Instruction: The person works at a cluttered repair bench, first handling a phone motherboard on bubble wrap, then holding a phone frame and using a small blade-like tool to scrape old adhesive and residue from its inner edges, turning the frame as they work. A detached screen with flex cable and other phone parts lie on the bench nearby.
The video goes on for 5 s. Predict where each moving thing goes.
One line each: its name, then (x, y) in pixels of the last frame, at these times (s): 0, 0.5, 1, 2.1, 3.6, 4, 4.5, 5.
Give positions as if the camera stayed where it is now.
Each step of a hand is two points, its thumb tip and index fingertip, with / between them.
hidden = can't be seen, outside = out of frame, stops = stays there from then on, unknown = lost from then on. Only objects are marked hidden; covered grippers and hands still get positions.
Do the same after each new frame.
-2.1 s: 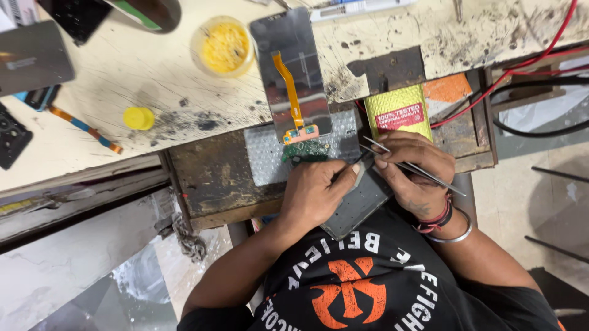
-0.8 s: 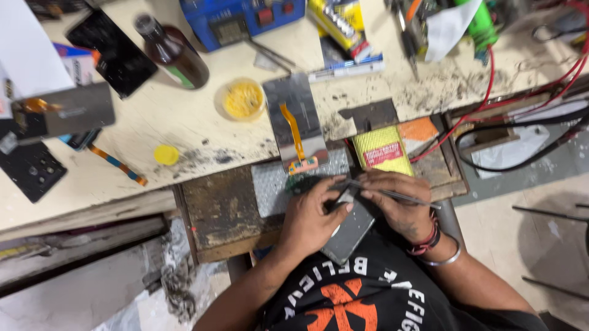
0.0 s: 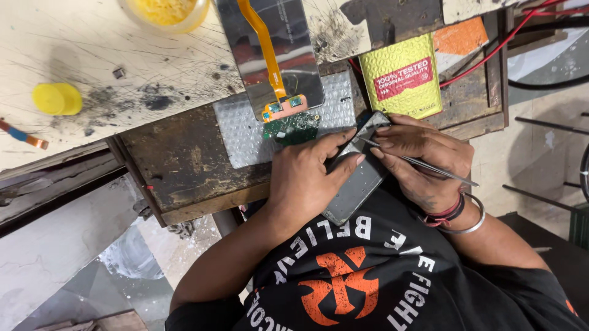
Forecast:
dark grey phone frame: (359, 172) (358, 173) (357, 174) (354, 175) (353, 168) (353, 186) stops
long metal tweezers: (418, 163) (414, 167) (413, 167) (414, 164) (433, 146) (423, 162) (428, 165) (423, 169)
left hand: (362, 160)/(352, 129) (361, 162)/(350, 135) (358, 160)/(349, 135) (356, 159)/(349, 136) (347, 160)/(348, 137) (342, 175)/(343, 126) (342, 179)/(336, 124) (341, 181)/(334, 123)
right hand: (377, 150)/(387, 144) (374, 152)/(384, 148) (371, 150)/(382, 148) (375, 148)/(384, 144) (388, 125)/(403, 127) (374, 140)/(394, 140) stops

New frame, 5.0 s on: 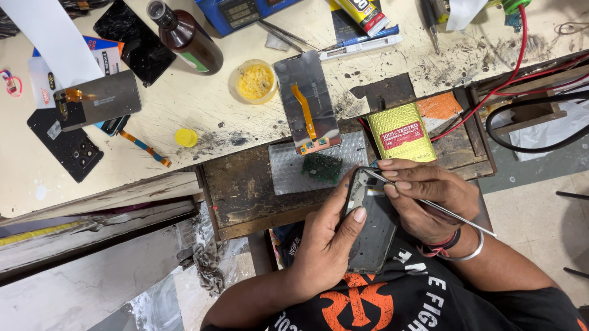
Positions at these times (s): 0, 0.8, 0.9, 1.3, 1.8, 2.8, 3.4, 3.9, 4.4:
long metal tweezers: (429, 203) (426, 205) (425, 206) (424, 205) (422, 204) (417, 204) (414, 203) stops
right hand: (387, 184)/(403, 183) (381, 184)/(395, 186) (381, 183)/(395, 186) (378, 183)/(393, 185) (375, 183)/(391, 185) (369, 189)/(386, 187) (368, 190)/(383, 185) stops

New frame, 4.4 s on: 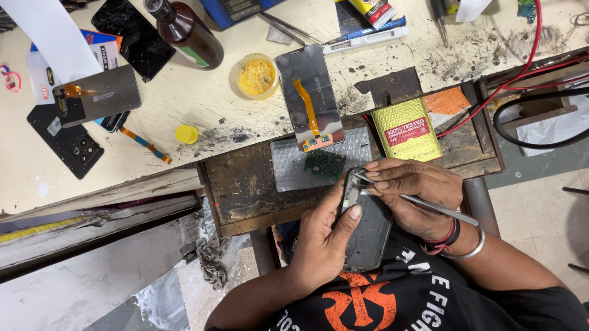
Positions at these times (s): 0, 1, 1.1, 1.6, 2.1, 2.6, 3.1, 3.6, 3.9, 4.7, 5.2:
right hand: (371, 188)/(385, 183) (368, 187)/(383, 182) (368, 185)/(383, 182) (371, 182)/(383, 178) (372, 177)/(386, 177) (378, 176)/(391, 180) (376, 178)/(390, 181) (371, 183)/(384, 183) stops

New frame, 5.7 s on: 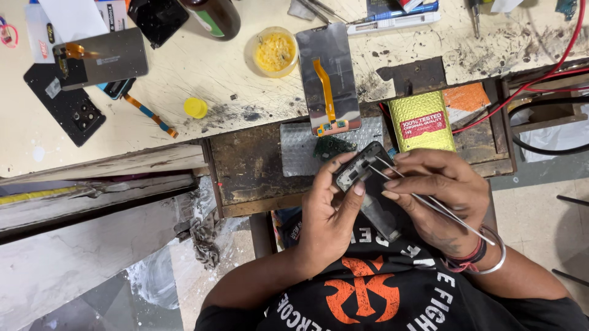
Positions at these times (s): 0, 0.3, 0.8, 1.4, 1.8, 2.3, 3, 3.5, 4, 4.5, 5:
long metal tweezers: (429, 201) (417, 217) (409, 219) (407, 220) (407, 218) (405, 217) (405, 213) (406, 211) (406, 210) (413, 203) (412, 209)
left hand: (363, 185)/(356, 154) (365, 192)/(360, 158) (365, 197)/(360, 160) (360, 197)/(358, 162) stops
right hand: (388, 192)/(395, 183) (375, 203)/(378, 196) (364, 212)/(367, 203) (363, 208)/(363, 201) (364, 212)/(365, 202) (363, 209)/(365, 201) (366, 201)/(365, 196) (367, 199)/(367, 194) (367, 200)/(367, 195) (376, 189)/(376, 184) (375, 198)/(376, 194)

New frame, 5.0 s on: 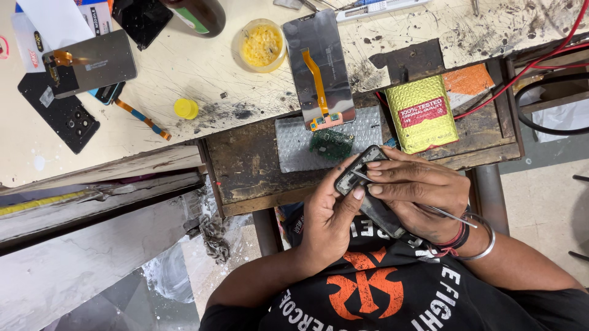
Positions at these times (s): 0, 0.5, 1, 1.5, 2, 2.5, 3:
long metal tweezers: (414, 200) (415, 199) (416, 197) (421, 192) (428, 193) stops
right hand: (376, 191)/(376, 186) (376, 185)/(375, 182) (378, 183)/(377, 181) (381, 175)/(383, 174) (387, 175)/(389, 173) stops

